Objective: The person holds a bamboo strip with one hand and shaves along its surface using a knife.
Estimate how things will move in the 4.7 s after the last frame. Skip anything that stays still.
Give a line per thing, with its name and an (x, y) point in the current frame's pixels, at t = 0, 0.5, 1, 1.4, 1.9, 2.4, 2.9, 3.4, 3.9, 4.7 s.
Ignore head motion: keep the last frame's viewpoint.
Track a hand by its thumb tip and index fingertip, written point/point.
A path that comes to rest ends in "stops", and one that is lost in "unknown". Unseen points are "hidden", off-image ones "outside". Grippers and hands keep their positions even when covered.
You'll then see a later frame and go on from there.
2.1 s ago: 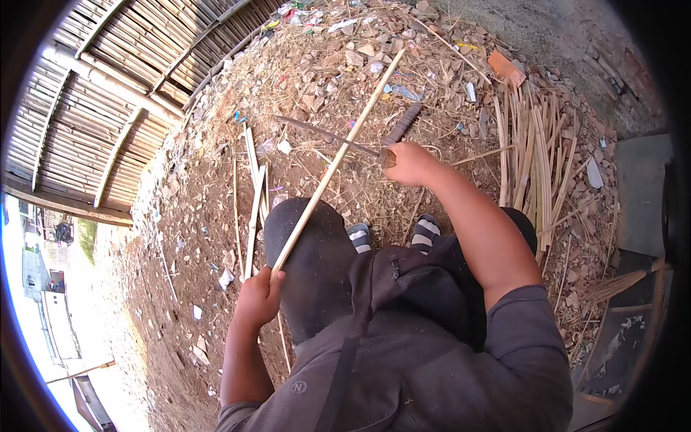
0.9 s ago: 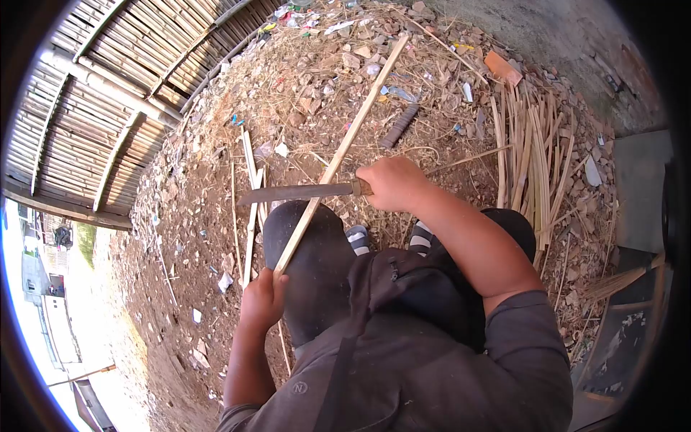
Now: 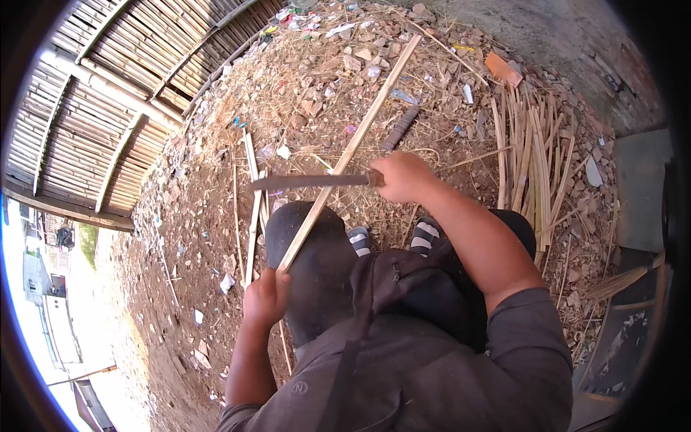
long knife with wooden handle: (327, 180) (352, 124) (362, 126) (395, 96) (368, 124) (369, 128) (341, 167) (353, 133) (358, 130) (362, 119)
left hand: (286, 277)/(273, 284) (286, 274)/(274, 280) (283, 276)/(271, 283) (277, 294)/(265, 303) (280, 297)/(268, 303) (264, 314)/(245, 307) (280, 298)/(270, 306) (275, 293)/(267, 300) (272, 293)/(262, 301) (277, 291)/(268, 300)
right hand: (384, 188)/(381, 178) (395, 164)/(396, 156) (411, 155)/(410, 149) (424, 139)/(424, 130) (414, 155)/(412, 148) (418, 160)/(418, 152) (394, 187)/(395, 175) (397, 166)/(395, 158) (406, 164)/(403, 153) (405, 158)/(405, 149)

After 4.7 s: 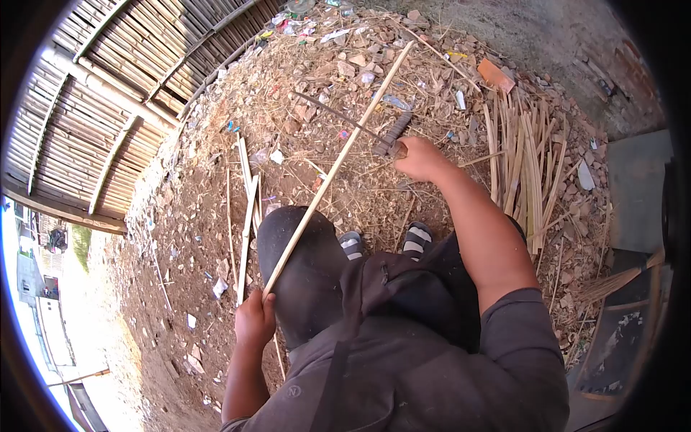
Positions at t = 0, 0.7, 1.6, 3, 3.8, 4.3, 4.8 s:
long knife with wooden handle: (356, 125) (338, 158) (323, 186) (322, 180) (388, 103) (339, 178) (337, 188)
right hand: (398, 163)/(398, 155) (387, 184)/(387, 177) (381, 194)/(378, 189) (382, 190)/(379, 182) (414, 149)/(416, 139) (395, 185)/(394, 174) (394, 188)/(392, 179)

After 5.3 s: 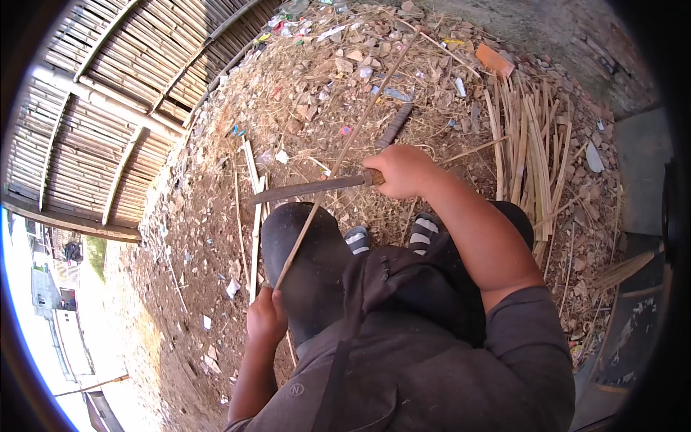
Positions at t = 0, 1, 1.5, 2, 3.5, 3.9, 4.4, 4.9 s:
long knife with wooden handle: (325, 186) (338, 140) (324, 170) (320, 179) (321, 190) (312, 204) (330, 144) (355, 124)
left hand: (277, 292)/(274, 299) (272, 287)/(270, 298) (274, 285)/(270, 294) (275, 281)/(271, 291) (271, 274)/(266, 286) stops
right hand: (381, 183)/(377, 172) (383, 167)/(385, 157) (379, 181)/(379, 173) (373, 182)/(372, 177) (377, 192)/(374, 180) (370, 195)/(368, 187) (380, 171)/(378, 165) (401, 152)/(398, 142)

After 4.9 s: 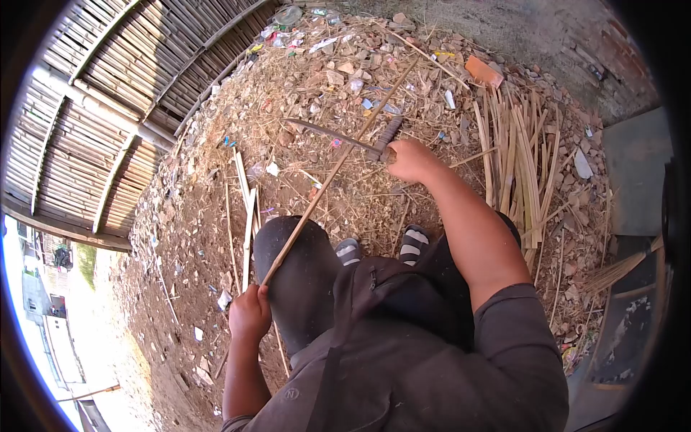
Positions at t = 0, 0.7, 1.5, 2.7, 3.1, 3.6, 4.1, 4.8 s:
long bamboo strip: (306, 215) (308, 216) (310, 223) (308, 220) (304, 207) (284, 196) (282, 208) (307, 229)
long knife with wooden handle: (347, 138) (328, 164) (343, 147) (328, 187) (461, 75) (428, 35) (408, 70) (362, 80)
left hand: (263, 286)/(259, 299) (266, 288)/(262, 297) (257, 304)/(254, 315) (253, 311)/(251, 317) (250, 307)/(254, 313) (260, 310)/(255, 310) (257, 311)/(248, 308) (264, 320)/(250, 313)
right hand: (392, 166)/(389, 157) (383, 189)/(381, 181) (391, 185)/(386, 177) (394, 182)/(389, 171) (436, 116)/(443, 124) (422, 93)/(432, 99) (406, 124)/(416, 120) (368, 137)/(372, 136)

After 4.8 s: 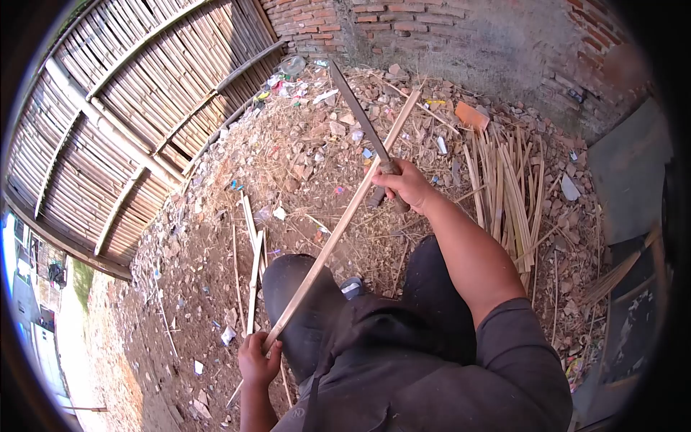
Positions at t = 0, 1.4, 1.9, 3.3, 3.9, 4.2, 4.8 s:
long knife with wooden handle: (369, 132) (359, 203) (374, 181) (368, 215) (398, 158) (364, 225) (388, 154)
left hand: (279, 343)/(265, 336) (290, 321)/(277, 331) (290, 321)/(277, 331) (289, 319)/(277, 329) (281, 315)/(275, 330) stops
right hand: (374, 179)/(377, 178) (403, 218)/(402, 210) (414, 208)/(418, 199) (413, 216)/(417, 206) (426, 197)/(430, 189) (410, 229)/(409, 215) (419, 191)/(419, 184)

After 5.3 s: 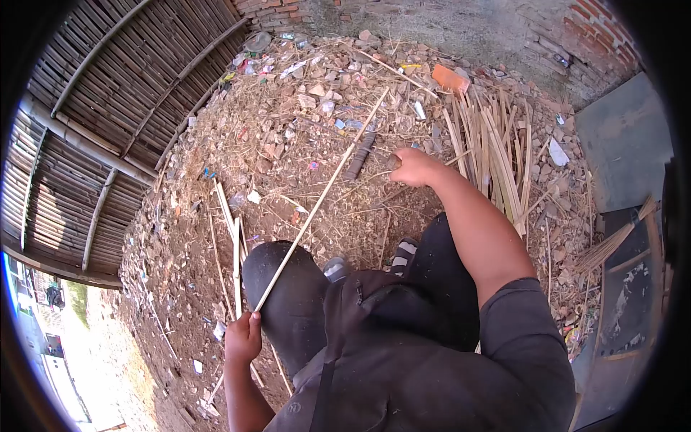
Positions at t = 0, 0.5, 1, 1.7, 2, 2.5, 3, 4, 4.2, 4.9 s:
long knife with wooden handle: (351, 139) (338, 166) (323, 206) (352, 153) (354, 150) (380, 113) (348, 149) (374, 114) (337, 191) (356, 140)
left hand: (256, 312)/(252, 326) (259, 313)/(252, 328) (259, 313)/(253, 327) (256, 311)/(250, 325) (257, 317)/(252, 330) (250, 323)/(247, 335) (256, 320)/(251, 331) (246, 334)/(245, 341) (251, 333)/(248, 340) (252, 330)/(247, 339)
right hand: (393, 177)/(394, 169) (388, 190)/(387, 184) (379, 205)/(375, 197) (396, 179)/(397, 172) (400, 185)/(397, 180) (408, 159)/(408, 149) (396, 178)/(391, 171) (406, 157)/(407, 149) (391, 190)/(393, 177) (398, 174)/(395, 167)

